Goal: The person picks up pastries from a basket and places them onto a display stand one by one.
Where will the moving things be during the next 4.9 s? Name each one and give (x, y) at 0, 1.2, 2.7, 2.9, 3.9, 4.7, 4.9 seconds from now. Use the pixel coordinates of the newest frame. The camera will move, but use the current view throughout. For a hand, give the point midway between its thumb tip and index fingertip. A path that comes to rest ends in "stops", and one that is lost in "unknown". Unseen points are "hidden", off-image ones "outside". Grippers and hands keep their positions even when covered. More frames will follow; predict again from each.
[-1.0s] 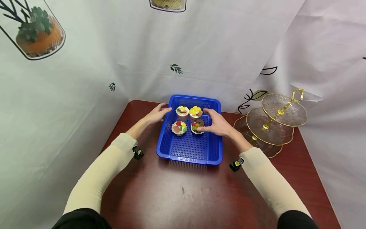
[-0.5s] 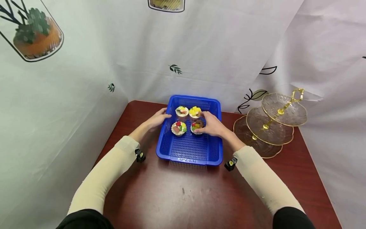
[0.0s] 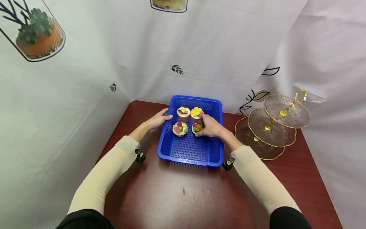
dark brown cupcake with yellow fruit and strawberry: (197, 128) (196, 131) (215, 119) (227, 116) (284, 116) (307, 115) (304, 114)
right hand: (195, 128) (194, 133) (215, 118) (227, 115) (291, 116) (316, 114) (312, 113)

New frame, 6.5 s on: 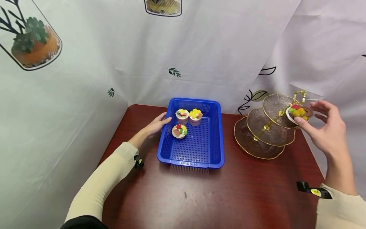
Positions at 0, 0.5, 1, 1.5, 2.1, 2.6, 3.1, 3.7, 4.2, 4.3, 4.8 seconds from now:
right hand: (309, 110) (311, 98) (267, 96) (221, 105) (195, 112) (183, 117) (177, 125) (176, 131) (176, 132) stops

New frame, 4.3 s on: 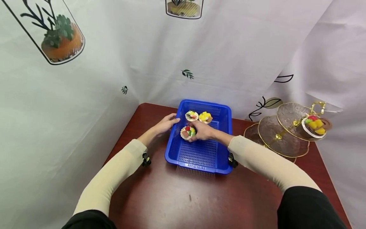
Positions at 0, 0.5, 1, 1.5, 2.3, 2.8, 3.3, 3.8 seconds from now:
cream cupcake with red, green and yellow toppings: (188, 133) (188, 133) (186, 136) (186, 139) (202, 128) (221, 126) (245, 126) (264, 127)
right hand: (186, 134) (187, 135) (186, 139) (186, 141) (202, 130) (221, 128) (246, 129) (267, 130)

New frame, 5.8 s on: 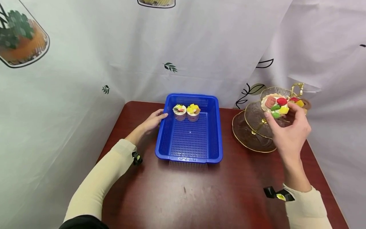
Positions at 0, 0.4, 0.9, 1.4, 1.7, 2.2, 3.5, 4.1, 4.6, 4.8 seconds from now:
right hand: (277, 107) (277, 107) (278, 104) (279, 104) (280, 103) (279, 102) (280, 104) (282, 105) (285, 105) (284, 102)

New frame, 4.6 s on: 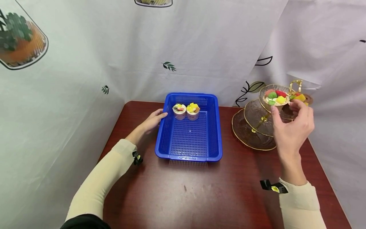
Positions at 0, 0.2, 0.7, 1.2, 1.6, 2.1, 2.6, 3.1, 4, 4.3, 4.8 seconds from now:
right hand: (284, 103) (282, 100) (249, 96) (220, 92) (209, 94) (203, 95) (195, 102) (191, 104) (190, 108) (191, 111) (191, 113)

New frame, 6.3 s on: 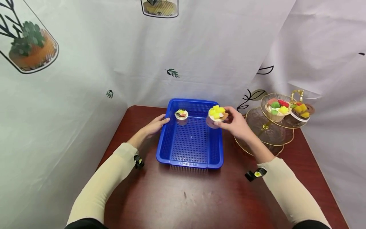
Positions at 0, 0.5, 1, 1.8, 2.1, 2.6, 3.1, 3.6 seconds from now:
pink cupcake with yellow mango cubes: (216, 116) (243, 123) (261, 130) (277, 132) (281, 131) stops
right hand: (216, 117) (245, 125) (263, 132) (279, 134) (284, 132) (285, 130) (284, 129) (288, 130)

